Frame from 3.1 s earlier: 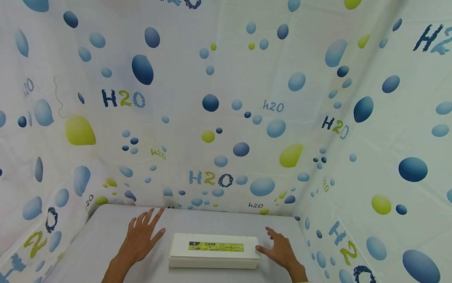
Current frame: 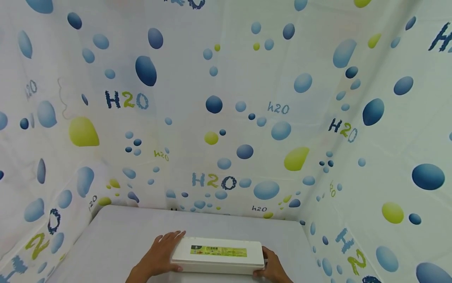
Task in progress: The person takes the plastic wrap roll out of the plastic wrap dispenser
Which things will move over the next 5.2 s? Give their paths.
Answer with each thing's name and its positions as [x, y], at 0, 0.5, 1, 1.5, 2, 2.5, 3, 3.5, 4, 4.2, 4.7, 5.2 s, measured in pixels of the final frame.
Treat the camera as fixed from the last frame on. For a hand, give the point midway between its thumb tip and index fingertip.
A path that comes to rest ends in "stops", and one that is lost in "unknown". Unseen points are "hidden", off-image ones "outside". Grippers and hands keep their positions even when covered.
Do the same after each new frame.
white dispenser lid with green label: [218, 251] [218, 251] [219, 251] [219, 251] [219, 251] [219, 250] [219, 250] [218, 243] [217, 244] [216, 243] [213, 240] [208, 238]
left hand: [180, 250] [180, 251] [184, 251] [184, 251] [184, 250] [185, 248] [185, 247] [184, 244] [182, 244] [182, 244] [179, 242] [175, 239]

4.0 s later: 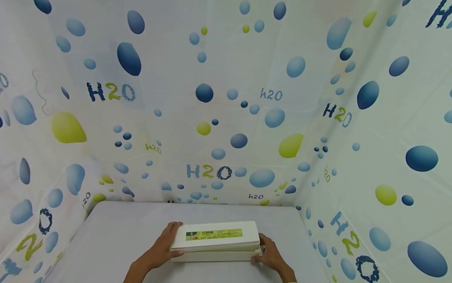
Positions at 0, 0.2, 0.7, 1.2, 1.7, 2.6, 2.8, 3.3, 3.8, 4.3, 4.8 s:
white dispenser lid with green label: [215, 234] [214, 233] [210, 231] [206, 229] [203, 228] [193, 227] [191, 227] [185, 228] [178, 228] [169, 229] [159, 233]
left hand: [180, 236] [179, 236] [176, 234] [172, 232] [168, 233] [158, 235] [155, 235] [149, 237] [141, 239] [133, 242] [121, 249]

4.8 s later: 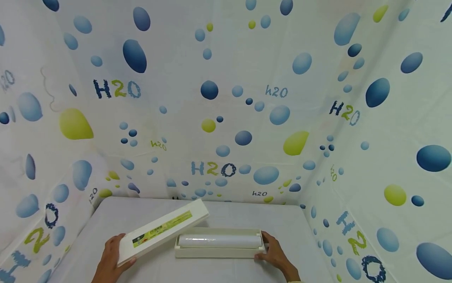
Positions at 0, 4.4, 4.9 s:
white dispenser lid with green label: [164, 229] hidden [128, 256]

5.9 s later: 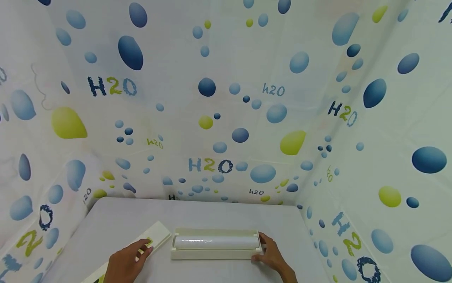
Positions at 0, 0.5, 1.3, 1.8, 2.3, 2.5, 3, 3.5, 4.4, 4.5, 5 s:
left hand: [146, 247] [162, 239] [172, 238] [175, 238] [177, 238] [177, 237] [178, 236] [179, 234] stops

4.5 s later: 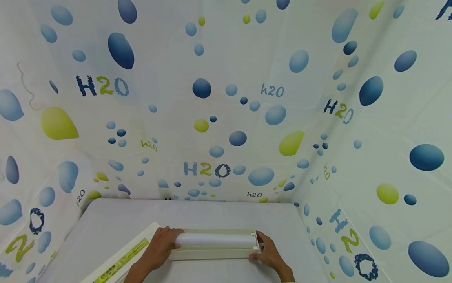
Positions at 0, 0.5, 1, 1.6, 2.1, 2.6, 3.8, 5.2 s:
plastic wrap roll: [215, 241] [215, 239] [214, 234] [212, 227] [212, 222] stops
left hand: [177, 237] [178, 237] [177, 233] [177, 227] [177, 223] [178, 221] [180, 218] [179, 223]

